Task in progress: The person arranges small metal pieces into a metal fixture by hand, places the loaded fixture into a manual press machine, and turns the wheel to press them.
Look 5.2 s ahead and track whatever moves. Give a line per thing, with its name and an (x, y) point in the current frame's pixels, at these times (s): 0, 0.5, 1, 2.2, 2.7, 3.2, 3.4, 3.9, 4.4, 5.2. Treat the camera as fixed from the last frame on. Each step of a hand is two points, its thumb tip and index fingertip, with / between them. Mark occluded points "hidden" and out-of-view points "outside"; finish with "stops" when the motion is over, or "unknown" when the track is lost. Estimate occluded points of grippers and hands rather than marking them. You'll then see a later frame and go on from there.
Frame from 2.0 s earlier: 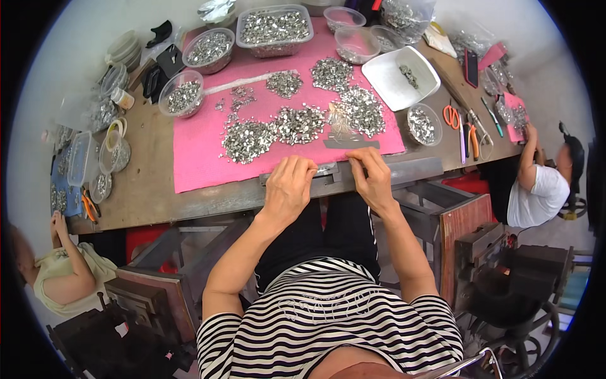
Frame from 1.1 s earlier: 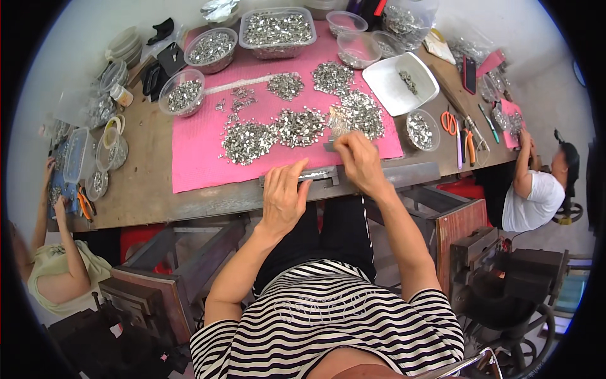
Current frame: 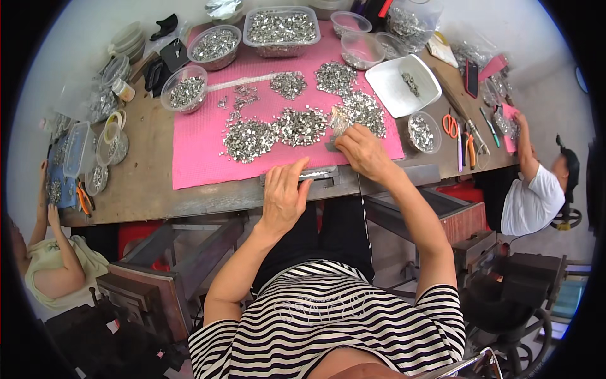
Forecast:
left hand: (308, 181)/(305, 157) (309, 180)/(306, 156) (308, 183)/(305, 160) (247, 103)/(238, 94) (237, 93)/(234, 94) (286, 153)/(284, 150) (284, 151)/(284, 148) (283, 177)/(282, 173) (286, 181)/(285, 176) (287, 180)/(282, 168)
right hand: (340, 148)/(339, 145) (323, 170)/(324, 167) (333, 155)/(330, 150) (344, 88)/(346, 86) (347, 88)/(349, 87) (344, 148)/(345, 143) (339, 152)/(341, 146) (346, 149)/(346, 147) (333, 166)/(334, 165) (333, 179)/(330, 168)

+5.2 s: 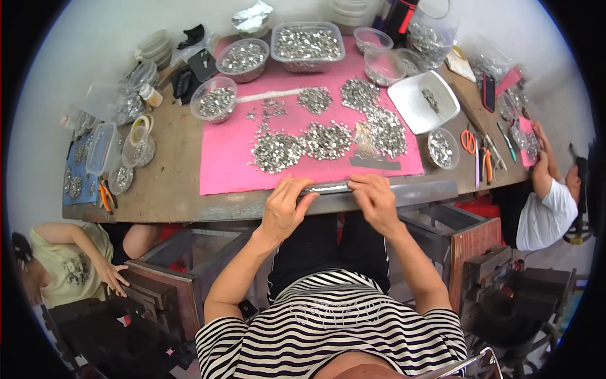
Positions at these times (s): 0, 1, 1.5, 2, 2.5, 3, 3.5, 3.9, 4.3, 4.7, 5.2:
left hand: (311, 192)/(307, 180) (289, 134)/(288, 133) (303, 176)/(303, 174) (306, 174)/(304, 169) (307, 173)/(306, 171) (313, 190)/(312, 185) (313, 193)/(312, 184) (270, 113)/(268, 101) (265, 109)/(265, 106) (293, 140)/(296, 135) (309, 164)/(310, 160)
right hand: (354, 192)/(352, 182) (337, 149)/(341, 147) (350, 168)/(352, 164) (325, 188)/(326, 183) (350, 175)/(348, 170) (364, 166)/(364, 162) (332, 148)/(331, 144) (286, 111)/(286, 109) (289, 111)/(289, 108) (319, 137)/(320, 135) (364, 163)/(365, 161)

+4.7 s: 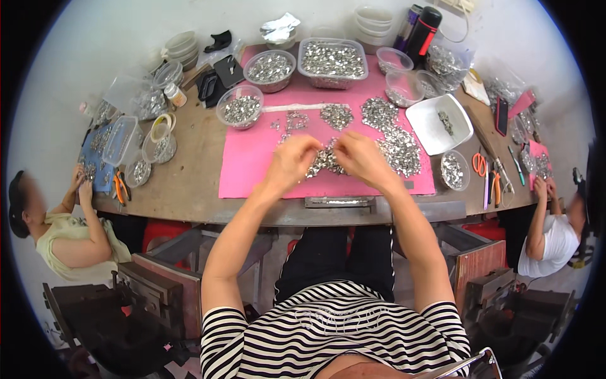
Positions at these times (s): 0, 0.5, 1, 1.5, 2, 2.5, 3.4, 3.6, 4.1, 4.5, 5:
left hand: (313, 152)/(317, 147) (327, 176)/(328, 173) (329, 184)/(329, 180) (333, 188)/(329, 183) (329, 186)/(329, 183) (327, 179)/(326, 176) (333, 201)/(332, 197) (335, 202)/(335, 198) (334, 204)/(335, 198) (334, 206)/(335, 194) (304, 132)/(302, 128)
right hand: (339, 151)/(339, 149) (379, 179)/(380, 177) (352, 197)/(354, 193) (346, 200)/(347, 197) (344, 159)/(343, 156) (307, 125)/(306, 123) (349, 154)/(353, 153) (373, 177)/(378, 175) (371, 183)/(372, 180) (348, 199)/(351, 195) (349, 205)/(350, 200)

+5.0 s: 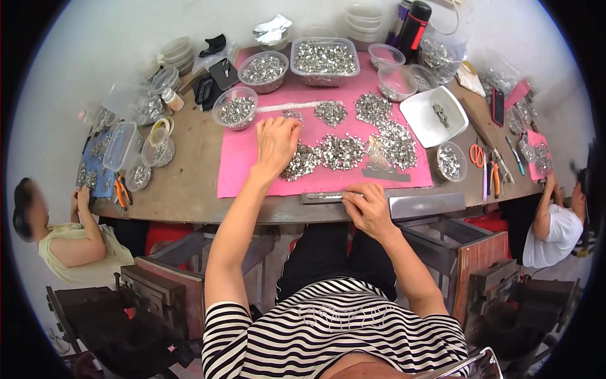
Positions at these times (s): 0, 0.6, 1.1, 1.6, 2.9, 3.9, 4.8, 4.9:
grooved metal fixture: (336, 198) (336, 199) (338, 198) (336, 198) (484, 284) stops
left hand: (299, 131)/(297, 127) (307, 128)/(305, 126) (336, 181)/(336, 177) (342, 199)/(341, 195) (490, 265)/(501, 260) (472, 304)/(499, 275) (477, 307)/(501, 280) (476, 309)/(500, 282)
right hand: (346, 201)/(346, 196) (362, 192)/(362, 187) (367, 187)/(367, 183) (367, 187)/(367, 183) (474, 310)/(485, 311) outside unknown

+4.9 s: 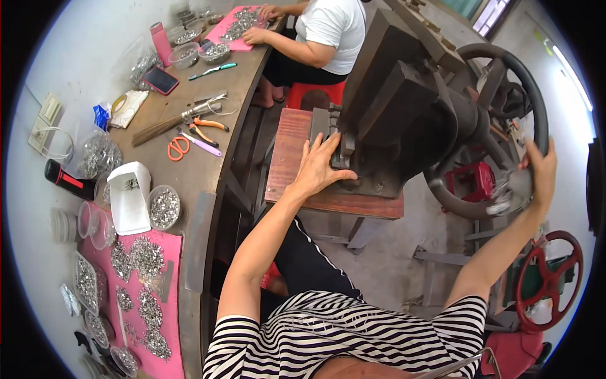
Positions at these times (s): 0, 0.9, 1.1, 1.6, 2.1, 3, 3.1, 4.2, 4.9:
grooved metal fixture: (336, 152) (337, 151) (330, 162) (201, 288) (188, 309) (185, 316) stops
flat dark metal bar: hidden hidden hidden hidden hidden (183, 320) (196, 356) (187, 361) (187, 361)
large dark press handwheel: (483, 128) (482, 129) (325, 370) stops
left hand: (354, 178)/(335, 133) (334, 158)/(337, 138) (330, 170)/(327, 157) (204, 300)/(191, 296) (192, 319)/(180, 317) (190, 320)/(177, 320) (195, 352)/(183, 354) (192, 324)/(172, 329) (176, 281)/(157, 273)
right hand: (527, 136)/(528, 136) (547, 98)/(554, 85) (543, 198)/(525, 181) outside/(394, 375) outside (193, 294)/(173, 288) (192, 296)/(174, 291) (184, 295)/(178, 295) (169, 251)/(156, 249)

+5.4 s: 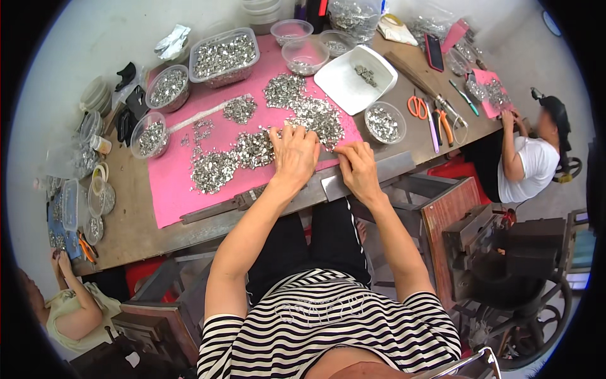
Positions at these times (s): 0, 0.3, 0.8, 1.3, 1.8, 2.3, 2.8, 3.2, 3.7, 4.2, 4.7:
left hand: (316, 144)/(314, 142) (319, 145)/(317, 142) (316, 143)/(315, 141) (315, 144)/(313, 143) (284, 184)/(281, 179) (291, 180)/(283, 169) (248, 192)/(246, 186) (246, 196)/(244, 190) (261, 203)/(249, 189) (259, 202)/(248, 189) (225, 184)/(223, 180)
right hand: (340, 155)/(337, 150) (339, 155)/(337, 152) (331, 156)/(332, 154) (329, 156)/(331, 153) (296, 183)/(296, 178) (334, 150)/(333, 145) (332, 151)/(333, 148) (332, 151)/(333, 148) (289, 183)/(291, 178) (310, 172)/(304, 164) (381, 121)/(381, 117)

